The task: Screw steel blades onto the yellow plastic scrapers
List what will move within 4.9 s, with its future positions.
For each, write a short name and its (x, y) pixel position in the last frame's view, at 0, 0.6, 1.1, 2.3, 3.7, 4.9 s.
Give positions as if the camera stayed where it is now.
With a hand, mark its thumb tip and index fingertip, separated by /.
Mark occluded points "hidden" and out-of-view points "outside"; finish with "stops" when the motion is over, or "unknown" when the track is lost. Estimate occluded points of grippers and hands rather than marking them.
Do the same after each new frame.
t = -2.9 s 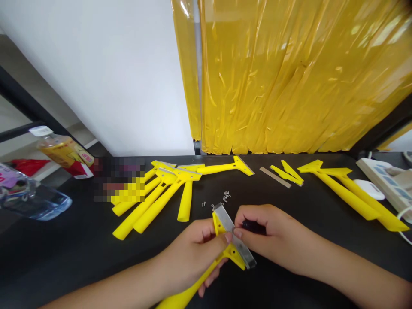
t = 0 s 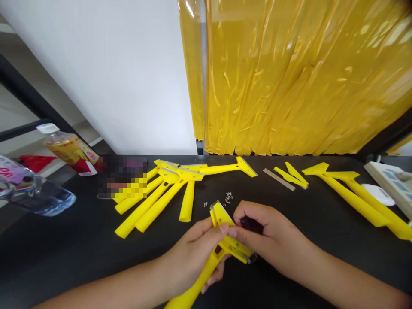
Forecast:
yellow plastic scraper body: (205, 272) (205, 269) (205, 268) (230, 261) (194, 244) (200, 245)
steel blade: (230, 221) (228, 218) (229, 221) (271, 261) (218, 198) (220, 198)
yellow clamp plate: (230, 233) (230, 232) (228, 231) (261, 265) (216, 206) (219, 207)
small dark-handled screwdriver: (251, 225) (252, 225) (253, 229) (259, 219) (250, 212) (255, 216)
left hand: (230, 219)/(229, 239) (222, 218)/(226, 240) (222, 220)/(226, 241) (238, 277)/(244, 226) (219, 206)/(224, 223) (221, 208)/(226, 226)
right hand: (227, 229)/(242, 236) (227, 235)/(244, 239) (229, 244)/(251, 245) (240, 229)/(253, 241) (246, 210)/(235, 205) (241, 202)/(245, 220)

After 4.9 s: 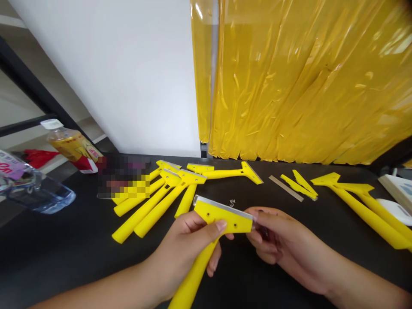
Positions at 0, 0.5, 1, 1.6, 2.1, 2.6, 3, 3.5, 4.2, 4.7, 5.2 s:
yellow plastic scraper body: (202, 260) (199, 272) (206, 270) (204, 263) (194, 258) (191, 257) stops
steel blade: (225, 208) (225, 212) (226, 209) (225, 213) (217, 204) (213, 199) stops
yellow clamp plate: (223, 217) (225, 221) (224, 219) (223, 222) (215, 212) (211, 207) stops
small dark-handled screwdriver: (263, 230) (262, 222) (259, 219) (255, 224) (277, 206) (271, 206) (271, 209) (273, 211) (266, 213) stops
left hand: (226, 219)/(231, 239) (229, 228)/(225, 239) (239, 231)/(237, 240) (235, 231)/(231, 244) (223, 218)/(219, 237) (219, 211)/(214, 232) stops
right hand: (248, 214)/(251, 234) (244, 230)/(251, 240) (242, 226)/(250, 235) (234, 228)/(250, 239) (267, 194)/(256, 201) (258, 211)/(257, 213) (257, 213)/(255, 214) (259, 213)/(254, 210) (255, 214)/(248, 211) (255, 215)/(248, 211) (258, 216)/(249, 217)

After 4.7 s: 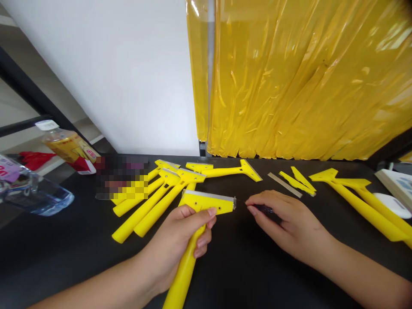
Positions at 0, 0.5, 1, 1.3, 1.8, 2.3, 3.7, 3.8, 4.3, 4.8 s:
yellow plastic scraper body: (189, 253) (189, 254) (189, 255) (188, 255) (191, 255) (192, 257) (198, 271) stops
steel blade: (210, 196) (210, 196) (209, 196) (209, 196) (213, 200) (216, 202) (227, 217) stops
yellow clamp plate: (208, 203) (208, 204) (207, 204) (207, 204) (211, 207) (214, 210) (224, 226) stops
small dark-handled screwdriver: (264, 209) (265, 211) (268, 210) (271, 210) (284, 244) (281, 245) (277, 253) (277, 255) (271, 255) (273, 259)
small silver screw: hidden (236, 197) (236, 197) (235, 196) (226, 212) (224, 215) (235, 234) stops
left hand: (217, 208)/(212, 229) (217, 208)/(212, 229) (217, 208)/(212, 229) (217, 208)/(211, 228) (220, 213)/(213, 227) (224, 217)/(215, 231) (233, 235)/(221, 254) stops
right hand: (255, 211)/(247, 208) (257, 212)/(249, 214) (260, 212)/(251, 214) (265, 212)/(256, 213) (286, 249)/(267, 251) (281, 246)/(258, 251) (272, 269)/(265, 263) (272, 270)/(264, 263) (274, 268)/(268, 263) (281, 269)/(273, 268)

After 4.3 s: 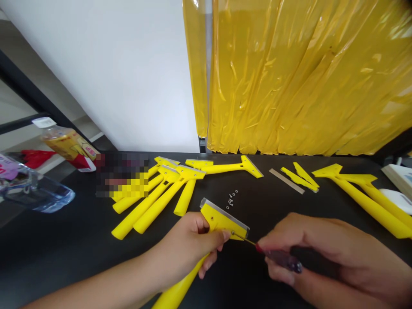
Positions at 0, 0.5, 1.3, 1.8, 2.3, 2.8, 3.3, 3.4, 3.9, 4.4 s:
yellow plastic scraper body: (197, 267) (197, 267) (197, 265) (197, 266) (198, 265) (197, 266) (197, 265) (197, 265) (202, 260) (207, 264)
steel blade: (227, 215) (226, 214) (226, 213) (226, 213) (225, 214) (225, 212) (223, 210) (222, 209) (229, 210) (244, 218)
yellow clamp plate: (223, 223) (223, 223) (223, 221) (222, 222) (222, 221) (222, 221) (220, 218) (219, 216) (227, 218) (239, 227)
small dark-handled screwdriver: (270, 253) (273, 257) (269, 249) (270, 252) (268, 261) (272, 262) (274, 251) (275, 246) (289, 216) (262, 202)
small silver screw: (232, 233) (232, 232) (232, 231) (232, 232) (233, 231) (232, 231) (232, 227) (231, 226) (237, 227) (249, 236)
left hand: (232, 232)/(219, 250) (232, 232)/(220, 249) (232, 230)/(219, 249) (232, 230)/(220, 249) (232, 229)/(219, 249) (231, 228)/(219, 248) (231, 226)/(217, 244) (231, 224)/(218, 242) (225, 212)/(220, 229) (230, 219)/(233, 222)
right hand: (274, 267)/(268, 262) (281, 268)/(273, 268) (282, 268)/(273, 267) (284, 271)/(275, 265) (288, 282)/(271, 274) (287, 277)/(271, 281) (274, 255)/(278, 267) (270, 248)/(279, 262) (304, 218)/(303, 207) (254, 198)/(246, 194)

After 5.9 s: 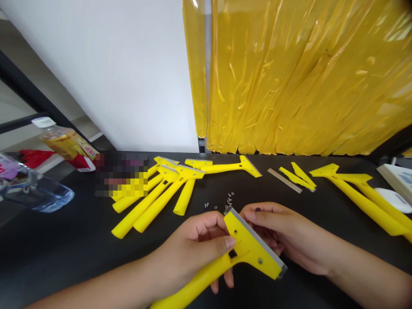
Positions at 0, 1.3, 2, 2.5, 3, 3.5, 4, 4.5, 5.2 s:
yellow plastic scraper body: (210, 273) (213, 268) (212, 278) (215, 279) (214, 281) (213, 280) (212, 276) (207, 270) (206, 270)
steel blade: (257, 238) (251, 234) (256, 248) (257, 252) (257, 253) (257, 251) (254, 245) (249, 234) (251, 236)
yellow clamp plate: (251, 246) (247, 241) (249, 254) (250, 259) (250, 260) (250, 259) (249, 252) (243, 241) (244, 244)
small dark-handled screwdriver: (259, 212) (259, 216) (283, 190) (266, 199) (265, 200) (265, 199) (264, 191) (271, 188) (268, 210)
small silver screw: (260, 261) (256, 253) (258, 271) (258, 276) (259, 277) (258, 276) (257, 268) (251, 253) (252, 257)
small silver screw: hidden hidden hidden (231, 197) (231, 197) (234, 199) (235, 195) (237, 197) (226, 230)
left hand: (239, 239)/(239, 240) (237, 232)/(235, 236) (241, 242)/(241, 251) (244, 248)/(239, 255) (244, 249)/(238, 256) (243, 246)/(238, 255) (240, 240)/(238, 248) (233, 229)/(235, 238) (227, 226)/(234, 233)
right hand: (242, 216)/(251, 233) (240, 221)/(245, 229) (264, 190)/(263, 194) (255, 201)/(251, 200) (253, 202)/(248, 201) (257, 200)/(253, 200) (260, 190)/(258, 192) (270, 181)/(270, 188) (271, 204)/(268, 208)

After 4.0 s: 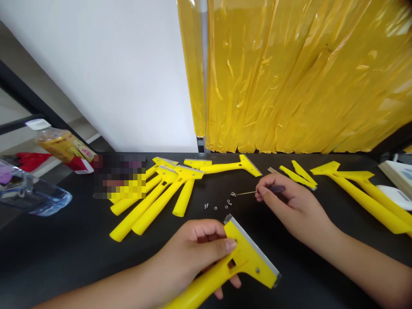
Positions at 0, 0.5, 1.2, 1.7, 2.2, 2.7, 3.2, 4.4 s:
yellow plastic scraper body: (212, 280) (207, 274) (206, 274) (206, 274) (205, 274) (205, 276) (207, 278) (206, 281)
steel blade: (255, 246) (249, 235) (251, 238) (251, 237) (250, 236) (251, 239) (252, 241) (235, 224)
yellow clamp plate: (249, 254) (244, 243) (245, 246) (245, 245) (245, 244) (245, 247) (246, 250) (246, 253)
small dark-handled screwdriver: (264, 191) (271, 187) (268, 211) (267, 208) (273, 212) (272, 215) (271, 214) (272, 247)
small silver screw: (257, 270) (251, 255) (252, 259) (252, 259) (252, 256) (253, 260) (254, 265) (254, 268)
small silver screw: (234, 195) (237, 198) (226, 232) (227, 229) (229, 231) (229, 233) (231, 234) (232, 238)
left hand: (240, 242)/(238, 250) (233, 230)/(235, 239) (227, 227)/(234, 235) (225, 225)/(232, 233) (227, 226)/(232, 234) (231, 230)/(236, 240) (234, 232)/(238, 242) (237, 235)/(240, 249)
right hand: (259, 190)/(258, 192) (270, 180)/(270, 188) (271, 204)/(269, 209) (268, 200)/(267, 203) (275, 204)/(272, 208) (271, 204)/(268, 210) (269, 205)/(265, 209) (251, 241)/(242, 247)

